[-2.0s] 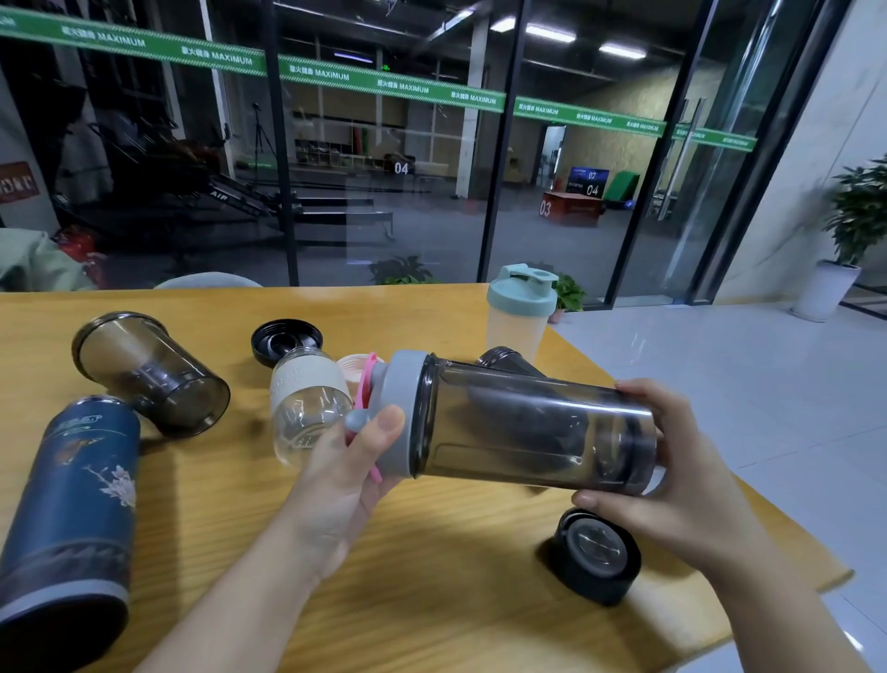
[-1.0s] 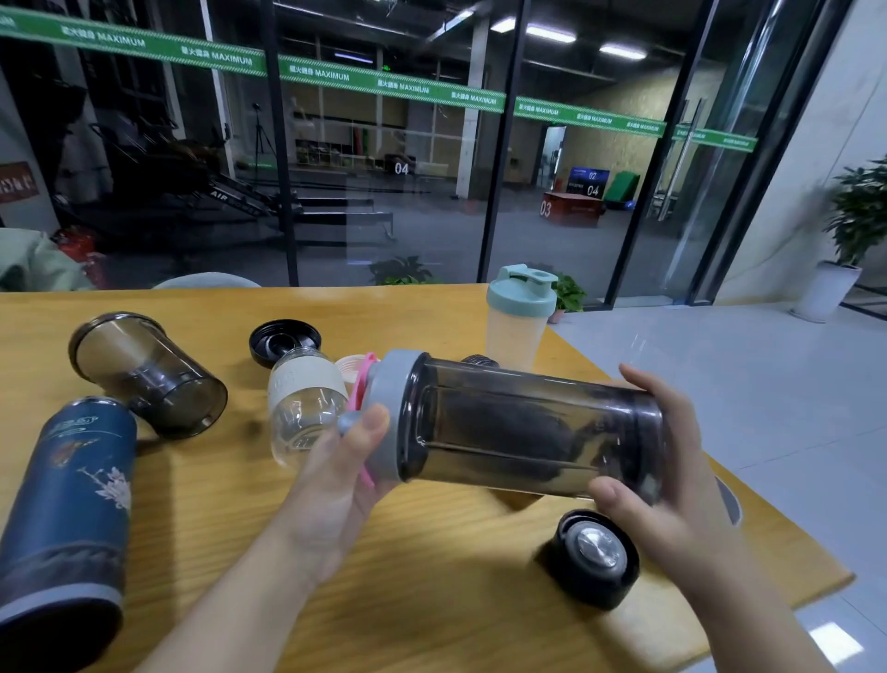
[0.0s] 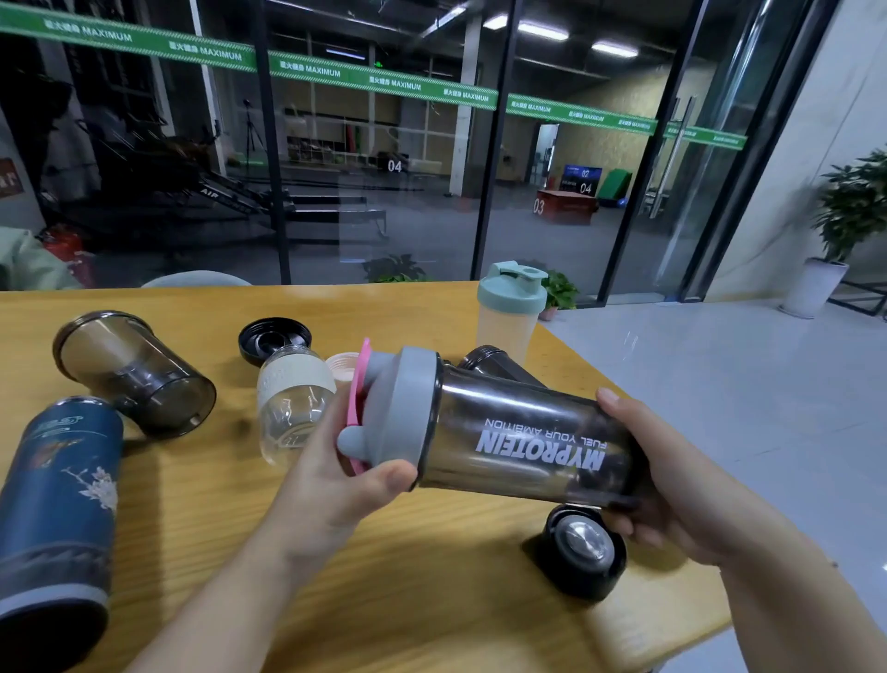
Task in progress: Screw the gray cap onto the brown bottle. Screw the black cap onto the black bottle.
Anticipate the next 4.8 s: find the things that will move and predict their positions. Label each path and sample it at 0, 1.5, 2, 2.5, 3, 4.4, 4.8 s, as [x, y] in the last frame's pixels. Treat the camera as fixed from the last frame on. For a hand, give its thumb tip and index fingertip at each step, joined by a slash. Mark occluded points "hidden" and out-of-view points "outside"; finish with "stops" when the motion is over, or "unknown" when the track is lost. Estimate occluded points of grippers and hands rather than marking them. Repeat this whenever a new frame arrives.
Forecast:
brown MyProtein shaker bottle: [527, 441] [418, 265] [412, 317] [411, 326] [427, 319] stops
gray cap with pink flip top: [395, 412] [375, 242] [427, 250] [422, 259] stops
black shaker cap: [274, 339] [274, 339] [274, 339] [274, 339] [274, 339] [271, 339] [247, 280]
black sport bottle: [496, 366] [496, 366] [496, 366] [496, 366] [496, 366] [488, 402] [487, 406]
left hand: [417, 488]/[390, 357] [349, 433]/[350, 403] [355, 450]/[335, 405] [345, 454]/[319, 411] [344, 420]/[335, 399] [248, 353]/[241, 343] [234, 312]/[223, 286]
right hand: [580, 405]/[547, 474] [398, 312]/[415, 230] [397, 309]/[449, 289] [392, 316]/[440, 318] [415, 336]/[457, 325] [453, 407]/[458, 357] [446, 412]/[452, 357]

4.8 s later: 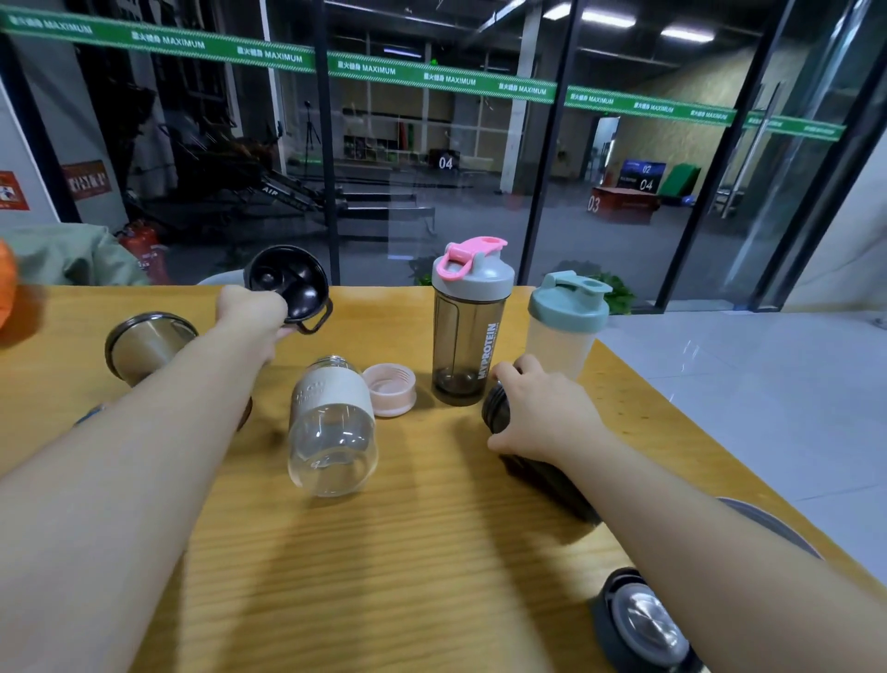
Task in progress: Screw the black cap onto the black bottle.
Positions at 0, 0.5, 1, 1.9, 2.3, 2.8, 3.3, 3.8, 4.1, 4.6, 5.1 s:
black shaker cap: [288, 284] [337, 267] [412, 357] [427, 388] [432, 394] [432, 398] [428, 395] [406, 390] [378, 380] [393, 380] [377, 378]
black sport bottle: [541, 458] [546, 455] [548, 462] [539, 395] [538, 410] [530, 419] [533, 437] [537, 427] [525, 398] [531, 403] [519, 386]
left hand: [274, 318]/[264, 290] [358, 316]/[357, 299] [421, 340]/[416, 338] [455, 387]/[416, 364] [485, 417]/[423, 361] [478, 415]/[421, 357] [470, 431]/[427, 348] [459, 411]/[404, 346] [432, 375]/[394, 355] [450, 390]/[390, 337] [432, 375]/[396, 342]
right hand: [488, 436]/[497, 375] [478, 435]/[509, 365] [503, 472]/[526, 393] [537, 446]/[537, 356] [535, 469]/[526, 368] [521, 481]/[516, 370] [528, 479]/[526, 398] [549, 433]/[555, 354] [570, 433]/[564, 347] [598, 372]/[557, 385] [590, 392]/[560, 351]

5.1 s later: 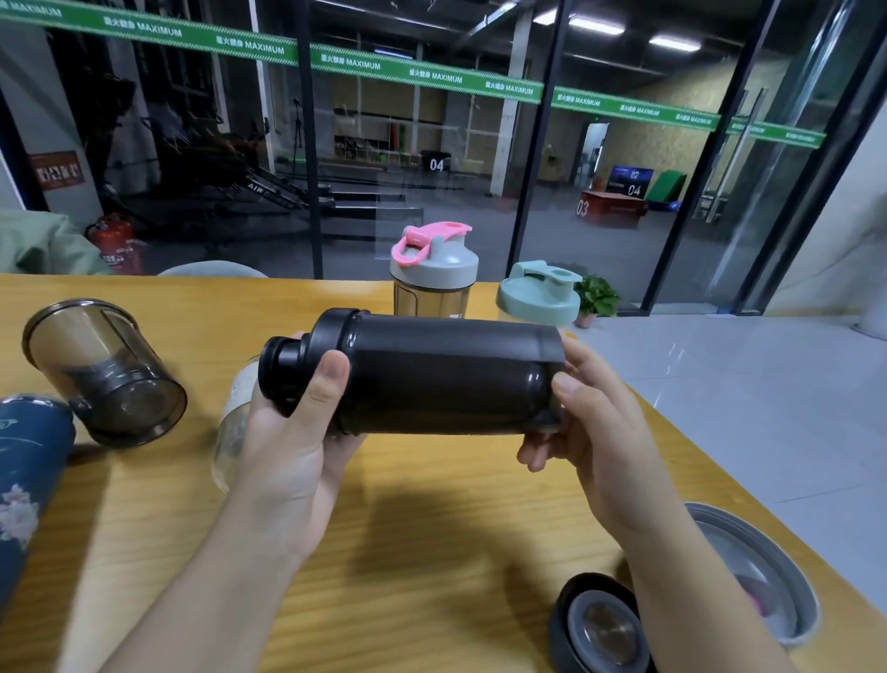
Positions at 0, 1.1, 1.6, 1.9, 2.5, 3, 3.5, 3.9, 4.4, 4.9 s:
black shaker cap: [308, 369] [297, 365] [319, 363] [327, 365] [300, 362] [324, 367] [304, 365] [292, 365] [315, 365] [305, 363]
black sport bottle: [452, 375] [440, 382] [461, 398] [471, 412] [446, 384] [465, 405] [445, 384] [435, 381] [458, 404] [449, 391]
left hand: [351, 362]/[337, 330] [332, 357]/[302, 329] [358, 384]/[322, 316] [369, 376]/[333, 315] [324, 359]/[295, 318] [362, 378]/[326, 318] [341, 378]/[308, 323] [316, 348]/[320, 333] [345, 382]/[318, 320] [346, 375]/[310, 321]
right hand: [548, 386]/[519, 342] [507, 421]/[511, 330] [554, 364]/[515, 376] [553, 354]/[525, 428] [518, 403]/[511, 339] [553, 365]/[519, 420] [505, 405]/[510, 336] [502, 435]/[517, 319] [549, 366]/[530, 440] [532, 355]/[489, 389]

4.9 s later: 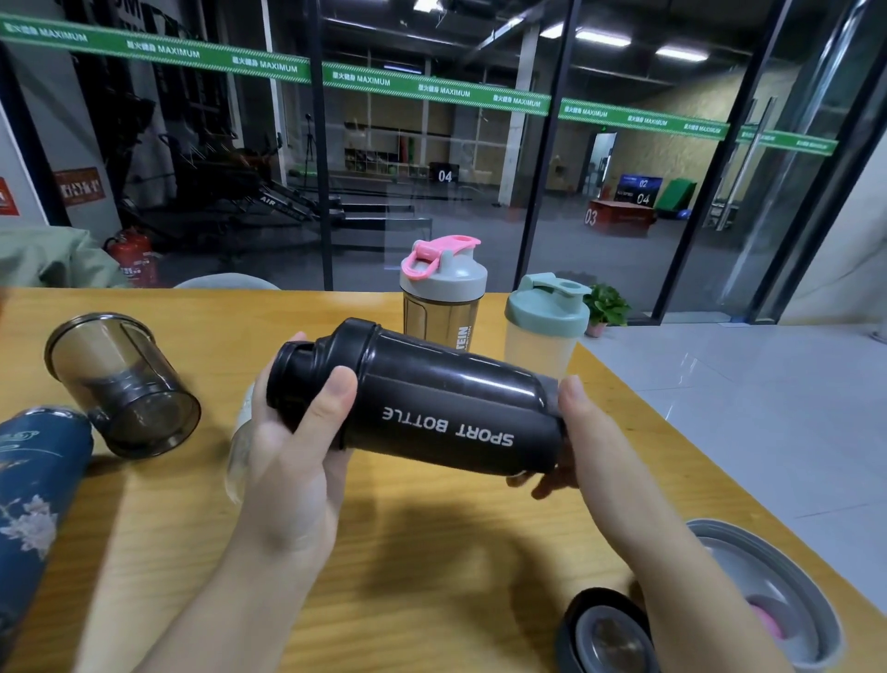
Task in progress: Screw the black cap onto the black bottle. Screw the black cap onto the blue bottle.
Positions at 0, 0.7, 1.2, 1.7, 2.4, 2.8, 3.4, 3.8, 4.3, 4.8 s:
black shaker cap: [317, 377] [318, 382] [339, 390] [342, 378] [484, 330] [524, 330] [507, 338] stops
black sport bottle: [459, 405] [450, 410] [460, 427] [462, 420] [508, 388] [507, 416] [493, 428] [492, 429] [500, 426] [500, 426]
blue floral thermos bottle: [29, 513] [29, 513] [29, 513] [29, 513] [29, 513] [29, 513] [29, 513] [29, 513] [32, 504] [98, 460]
left hand: [357, 390]/[322, 336] [350, 384]/[336, 349] [387, 413]/[339, 345] [413, 391]/[327, 322] [407, 433]/[381, 349] [305, 495]/[322, 448] [143, 650]/[173, 566] outside/[80, 597] outside/[45, 623] outside/[25, 602]
right hand: [541, 369]/[498, 403] [535, 406]/[512, 370] [553, 391]/[522, 439] [507, 424]/[519, 358] [479, 429]/[520, 340] [475, 419]/[542, 361] [460, 425]/[529, 376] [457, 436]/[532, 370] [483, 457]/[553, 389] [484, 474]/[572, 398]

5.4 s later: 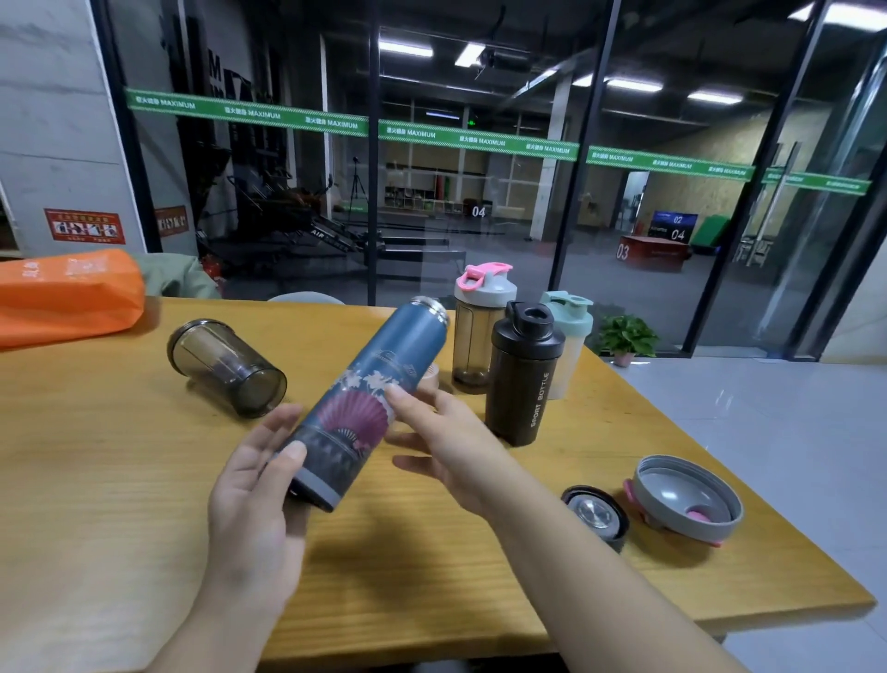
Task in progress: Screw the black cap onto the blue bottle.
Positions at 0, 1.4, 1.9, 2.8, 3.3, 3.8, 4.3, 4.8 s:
blue floral thermos bottle: [370, 404] [427, 380] [434, 383] [431, 381] [438, 389] [446, 403] [470, 381] [481, 386]
wide smoky brown shaker cup: [227, 368] [256, 347] [299, 347] [303, 348] [311, 349] stops
left hand: [300, 444]/[297, 408] [316, 384]/[278, 359] [305, 358]/[268, 356] [333, 403]/[268, 365] [334, 411]/[275, 363] [330, 414]/[268, 362] [418, 421]/[394, 354] [434, 449]/[419, 386]
right hand: [377, 389]/[392, 388] [409, 377]/[448, 344] [419, 379]/[455, 346] [413, 379]/[449, 346] [422, 391]/[460, 353] [429, 403]/[467, 365] [432, 406]/[473, 362] [460, 394]/[486, 366]

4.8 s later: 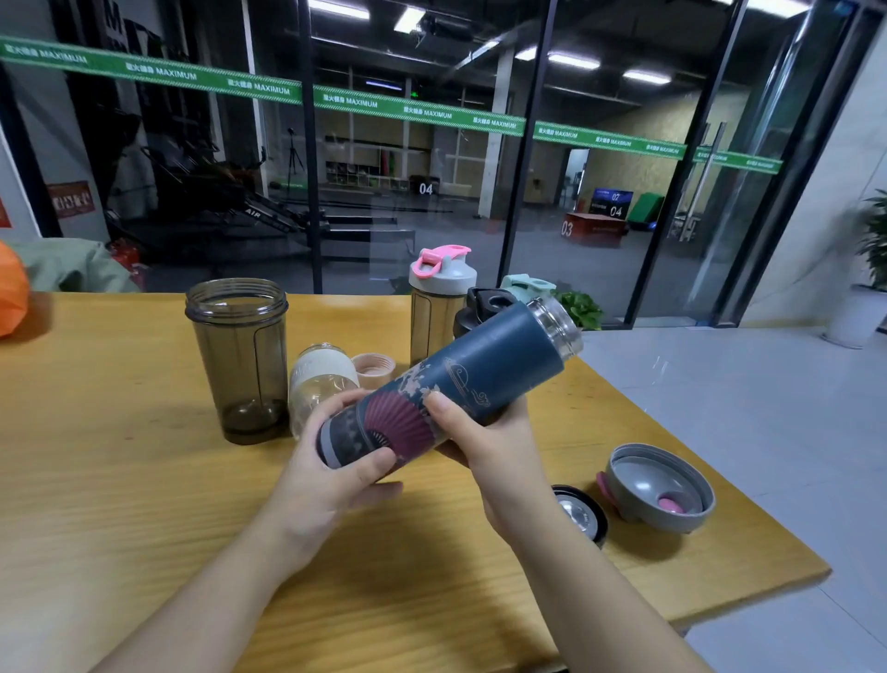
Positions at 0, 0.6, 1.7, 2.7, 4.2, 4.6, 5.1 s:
blue floral thermos bottle: [446, 389] [457, 439] [437, 433] [432, 443] [426, 444] stops
dark thermos cap with steel insert: [578, 516] [569, 532] [606, 406] [590, 407] [555, 412] [554, 411] [552, 404]
left hand: [398, 476]/[375, 393] [389, 470]/[403, 456] [365, 466]/[375, 440] [380, 471]/[373, 439] [366, 473]/[369, 438] [368, 464]/[367, 440] [364, 461]/[368, 442]
right hand: [425, 404]/[451, 366] [523, 513]/[507, 442] [620, 381]/[616, 383] [590, 423]/[562, 395] [570, 463]/[539, 370] [571, 416]/[536, 394] [570, 450]/[549, 357]

